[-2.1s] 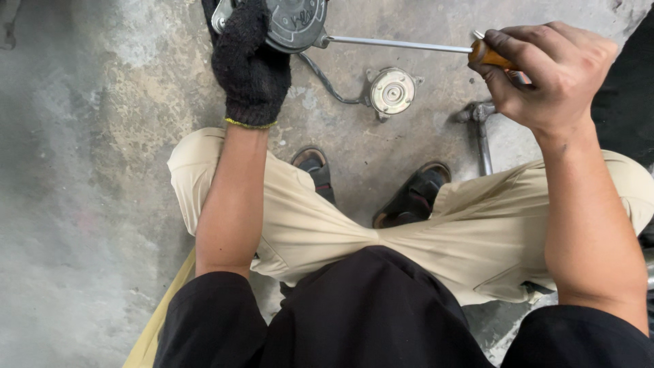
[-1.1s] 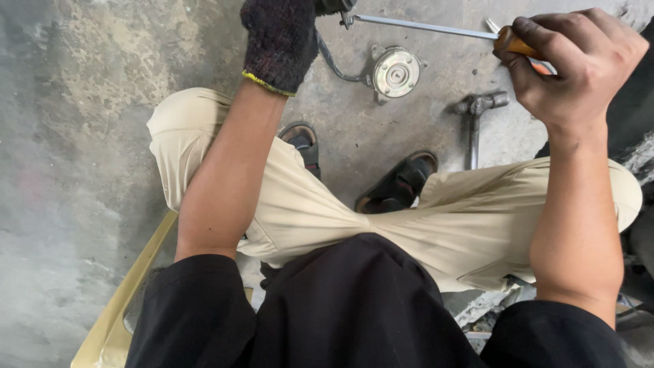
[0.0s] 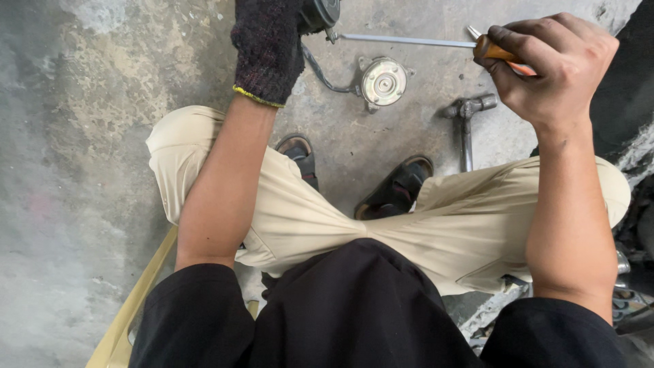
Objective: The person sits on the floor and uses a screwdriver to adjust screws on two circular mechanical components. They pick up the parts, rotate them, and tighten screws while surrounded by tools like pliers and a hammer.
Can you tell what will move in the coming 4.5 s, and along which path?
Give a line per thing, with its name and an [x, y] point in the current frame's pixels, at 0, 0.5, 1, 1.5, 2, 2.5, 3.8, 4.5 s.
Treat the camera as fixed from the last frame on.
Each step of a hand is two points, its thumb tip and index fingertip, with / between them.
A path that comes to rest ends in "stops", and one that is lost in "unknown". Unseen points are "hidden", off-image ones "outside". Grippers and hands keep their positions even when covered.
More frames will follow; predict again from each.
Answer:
long screwdriver with orange handle: [455, 43] [454, 45] [449, 57] [460, 54] [460, 56] [448, 75] [484, 38] [482, 44]
round metal motor with blue cable: [315, 8] [318, 13] [314, 14] [313, 15] [313, 15] [323, 22] [348, 11] [347, 15]
left hand: [295, 20]/outside [295, 27]/outside [300, 13]/outside [290, 21]/[288, 2] [295, 19]/[287, 1] [303, 17]/[299, 5] [366, 15]/outside [365, 27]/outside
right hand: [515, 57]/[501, 42] [514, 59]/[499, 41] [492, 56]/[489, 55] [527, 60]/[514, 57] [522, 55]/[510, 57] [481, 62]/[486, 64] [524, 62]/[541, 47] [542, 46]/[535, 46]

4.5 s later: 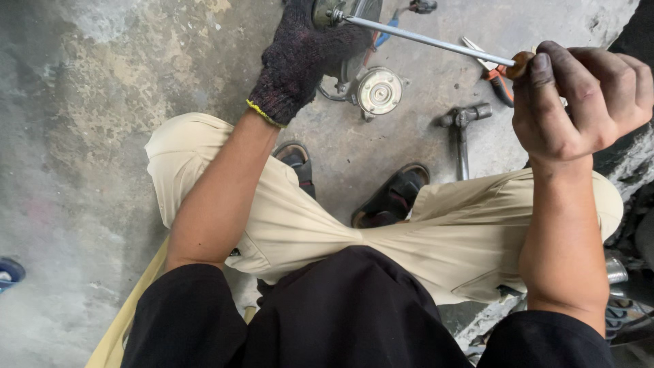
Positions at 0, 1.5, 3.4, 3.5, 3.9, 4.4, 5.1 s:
long screwdriver with orange handle: [480, 55] [603, 26] hidden hidden outside [517, 27] [528, 29]
round metal motor with blue cable: [345, 26] outside [343, 5] stops
round metal motor with black cable: [379, 92] [379, 92] [385, 82] [388, 81] [374, 41] [364, 31] [377, 31]
left hand: [363, 37]/[355, 9] [360, 1]/outside [392, 107]/[406, 58] [395, 108]/[409, 58] [372, 65]/outside [349, 78]/outside [370, 72]/outside
right hand: [540, 58]/[533, 58] [570, 17]/[603, 4] unknown

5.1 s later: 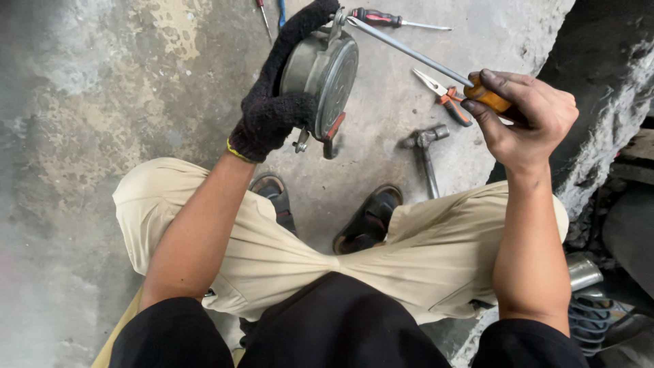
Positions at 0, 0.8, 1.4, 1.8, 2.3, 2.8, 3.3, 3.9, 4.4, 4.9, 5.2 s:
long screwdriver with orange handle: [448, 73] [442, 72] [450, 78] [447, 79] [448, 69] [429, 94] [437, 108] [446, 101] [435, 116] [437, 111] [438, 99]
round metal motor with black cable: [320, 82] [321, 89] [316, 86] [319, 90] [318, 93] [320, 103] [329, 117] [307, 114] [310, 132] [322, 127] [312, 117]
left hand: [315, 118]/[319, 22] [301, 107]/[297, 49] [324, 126]/[319, 37] [334, 130]/[322, 33] [335, 133]/[328, 40] [333, 134]/[331, 57] [337, 155]/[345, 68] [315, 155]/[317, 63] [321, 165]/[324, 82] [330, 159]/[332, 76] [325, 150]/[325, 68]
right hand: [464, 95]/[486, 78] [464, 95]/[483, 76] [481, 91]/[489, 85] [467, 99]/[488, 84] [473, 85]/[479, 69] [461, 109]/[456, 97] [463, 121]/[445, 118] [468, 106]/[486, 92] [454, 134]/[465, 117] [457, 125]/[458, 106] [465, 115]/[474, 102]

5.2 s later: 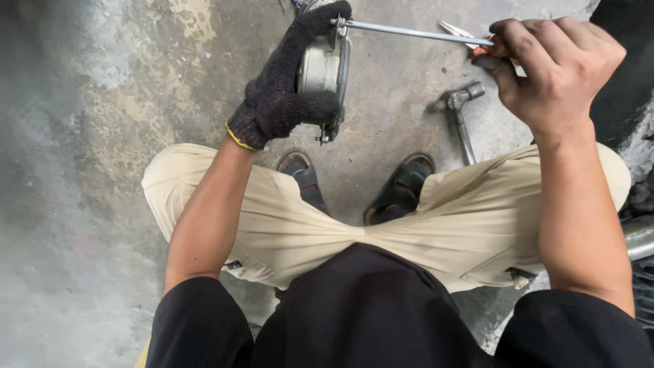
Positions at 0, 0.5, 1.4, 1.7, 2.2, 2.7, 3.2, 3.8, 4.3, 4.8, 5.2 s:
long screwdriver with orange handle: [465, 40] [464, 42] [457, 46] [478, 26] [474, 35] [459, 50] [462, 47] [461, 36] [463, 20] [455, 61] [449, 64]
round metal motor with black cable: [323, 74] [313, 73] [314, 76] [317, 76] [318, 76] [314, 75] [320, 78] [320, 69] [319, 49] [310, 27] [317, 31]
left hand: [342, 111]/[335, 19] [333, 113]/[327, 20] [323, 120]/[312, 25] [331, 121]/[319, 23] [332, 117]/[319, 25] [331, 116]/[322, 24] [335, 116]/[332, 28] [334, 108]/[322, 23] [321, 79]/[318, 15] [301, 36]/[300, 11] [312, 43]/[316, 31]
right hand: [498, 54]/[508, 37] [493, 65]/[517, 41] [501, 76]/[511, 53] [516, 61]/[534, 41] [514, 57]/[537, 38] [487, 72]/[516, 50] [495, 69]/[526, 45] [478, 65]/[509, 31] [496, 47]/[513, 27] [487, 58]/[502, 44] [477, 65]/[493, 47]

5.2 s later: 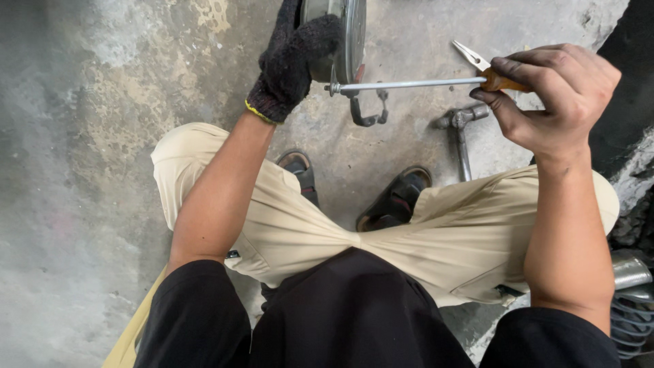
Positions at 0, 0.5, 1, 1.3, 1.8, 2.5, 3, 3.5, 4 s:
long screwdriver with orange handle: [460, 81] [459, 81] [457, 85] [448, 83] [454, 71] [484, 54] [482, 81] [481, 67] [464, 59]
round metal motor with black cable: [334, 35] [329, 32] [331, 32] [318, 36] [320, 36] [300, 21] [263, 49] [290, 22] [295, 19]
left hand: [327, 45]/[333, 34] [315, 38]/[323, 23] [324, 44]/[327, 28] [314, 23]/[322, 7] [329, 26]/[323, 6] [268, 3]/outside [232, 20]/[244, 9] outside outside
right hand: [487, 84]/[504, 69] [485, 84]/[501, 69] [480, 89]/[495, 68] [468, 87]/[489, 81] [480, 65]/[491, 57] [519, 64]/[523, 49] [525, 80]/[526, 62] [521, 71]/[522, 53] [507, 73]/[502, 52]

